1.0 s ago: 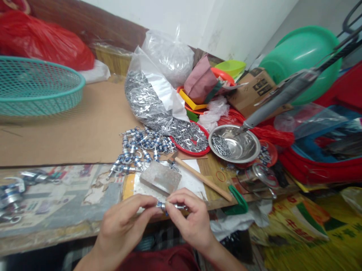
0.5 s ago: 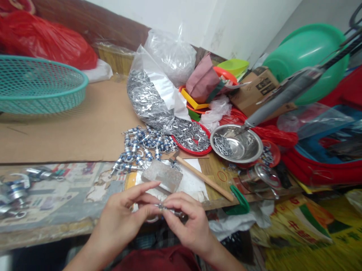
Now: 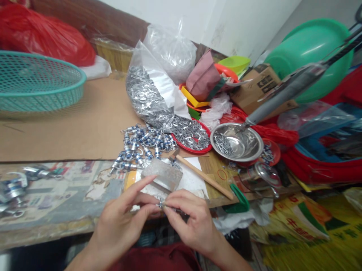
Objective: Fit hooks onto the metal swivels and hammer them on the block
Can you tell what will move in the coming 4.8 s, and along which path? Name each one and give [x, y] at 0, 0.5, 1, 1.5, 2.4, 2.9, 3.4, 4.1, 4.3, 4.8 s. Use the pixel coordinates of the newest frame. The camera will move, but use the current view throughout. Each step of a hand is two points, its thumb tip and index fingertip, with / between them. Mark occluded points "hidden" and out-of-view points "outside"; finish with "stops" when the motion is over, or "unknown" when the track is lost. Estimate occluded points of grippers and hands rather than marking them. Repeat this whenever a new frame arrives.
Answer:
wooden-handled hammer: [202, 175] [202, 175] [202, 175] [202, 175] [202, 175] [202, 175] [202, 175] [202, 175] [200, 172] [203, 185]
silver and blue swivel with ring: [161, 205] [161, 206] [159, 216] [163, 217] [160, 191] [162, 189] stops
left hand: [154, 201]/[157, 177] [156, 199]/[156, 177] [156, 199]/[157, 175] [165, 197]/[159, 172] [162, 190]/[145, 171] [160, 187]/[140, 171] stops
right hand: [168, 209]/[161, 210] [168, 211]/[158, 213] [168, 216]/[159, 215] [166, 208]/[167, 215] [189, 138]/[184, 137] [189, 143]/[186, 143] [157, 184]/[154, 185] [180, 163]/[173, 161] [190, 170]/[189, 166] [196, 189]/[191, 182]

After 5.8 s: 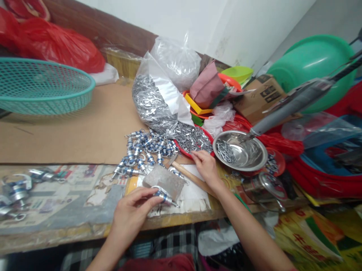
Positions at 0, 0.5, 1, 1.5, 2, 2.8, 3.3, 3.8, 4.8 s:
left hand: [162, 196]/[160, 192] [161, 197]/[161, 201] [160, 199]/[160, 185] [157, 199]/[160, 201] [156, 200]/[161, 200] [166, 201]/[157, 180] [165, 197]/[151, 175] [163, 196]/[148, 173] [164, 196]/[148, 172]
right hand: [193, 155]/[188, 153] [196, 146]/[194, 147] [165, 196]/[161, 202] [175, 211]/[165, 207] [175, 214]/[165, 208] [196, 151]/[190, 150] [202, 146]/[199, 145] [174, 176]/[173, 170] [189, 175]/[190, 169]

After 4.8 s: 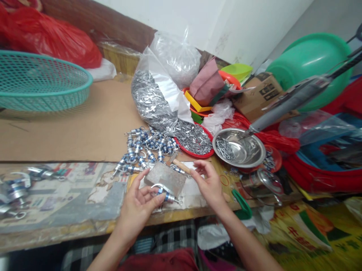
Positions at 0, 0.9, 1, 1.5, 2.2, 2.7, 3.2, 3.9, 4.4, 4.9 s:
wooden-handled hammer: [198, 178] [208, 201] [208, 204] [200, 169] stops
left hand: [165, 193]/[149, 170] [166, 192]/[147, 169] [166, 192]/[146, 169] [163, 194]/[162, 194] [163, 191]/[161, 181] [163, 191]/[167, 188] [162, 190]/[163, 192] [167, 194]/[154, 175] [164, 194]/[150, 172] [164, 194]/[151, 173]
right hand: [190, 172]/[190, 166] [213, 213]/[199, 199] [210, 211]/[199, 198] [196, 150]/[191, 147] [173, 172]/[170, 174] [168, 189]/[166, 182] [179, 197]/[165, 195] [195, 146]/[190, 144] [170, 187]/[160, 190] [171, 192]/[160, 191]

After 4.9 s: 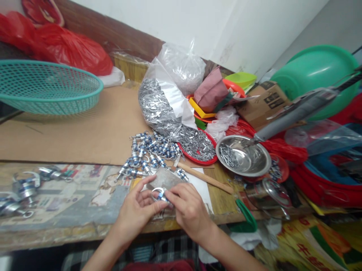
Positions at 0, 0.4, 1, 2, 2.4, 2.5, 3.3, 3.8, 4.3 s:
wooden-handled hammer: [204, 178] [204, 178] [204, 176] [209, 201] [201, 184] stops
silver and blue swivel with ring: [163, 196] [164, 197] [166, 199] [167, 201] [76, 177] [53, 171] stops
silver and blue swivel with ring: hidden hidden hidden hidden hidden hidden [164, 187] [163, 194] [167, 202]
left hand: [167, 201]/[154, 177] [167, 201]/[155, 178] [167, 200]/[155, 178] [163, 199]/[150, 176] [100, 169]/[95, 162] [117, 165]/[115, 159] [161, 183]/[158, 178] [161, 197]/[162, 192] [162, 202]/[168, 198]
right hand: [174, 198]/[163, 196] [174, 197]/[163, 198] [194, 179]/[188, 173] [200, 198]/[191, 183] [195, 175]/[191, 172] [194, 162]/[191, 160] [201, 147]/[199, 147] [165, 189]/[172, 171] [167, 210]/[176, 185]

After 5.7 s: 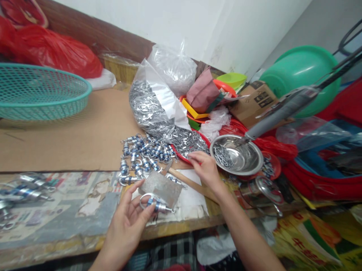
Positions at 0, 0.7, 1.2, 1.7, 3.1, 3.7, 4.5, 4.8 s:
wooden-handled hammer: [197, 187] [197, 187] [197, 187] [197, 187] [197, 187] [197, 187] [201, 216] [199, 207]
left hand: [155, 203]/[143, 182] [157, 203]/[140, 186] [156, 204]/[139, 187] [156, 205]/[138, 187] [157, 205]/[139, 187] [157, 204]/[138, 187] [158, 204]/[138, 187] [158, 204]/[142, 187]
right hand: [188, 164]/[182, 163] [190, 155]/[188, 151] [170, 196]/[161, 197] [170, 216]/[153, 211] [163, 202]/[156, 200] [181, 196]/[167, 188] [196, 212]/[179, 198] [191, 201]/[183, 185]

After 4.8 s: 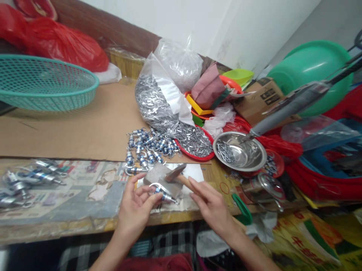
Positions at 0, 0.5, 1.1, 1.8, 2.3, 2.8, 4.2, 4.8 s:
wooden-handled hammer: [203, 194] [197, 172] stops
silver and blue swivel with ring: [163, 193] [166, 192] [166, 192] [164, 189] [171, 195] [167, 196] [163, 194] [162, 193]
left hand: [163, 191]/[147, 176] [162, 191]/[162, 194] [163, 191]/[164, 188] [161, 190]/[166, 186] [161, 191]/[164, 191] [162, 191]/[165, 194] [164, 191]/[150, 172] [163, 193]/[151, 173]
right hand: [194, 191]/[187, 176] [196, 149]/[194, 146] [199, 146]/[198, 148] [168, 183]/[167, 188] [170, 202]/[171, 189] [177, 202]/[166, 200] [200, 146]/[196, 143] [167, 186]/[158, 183]

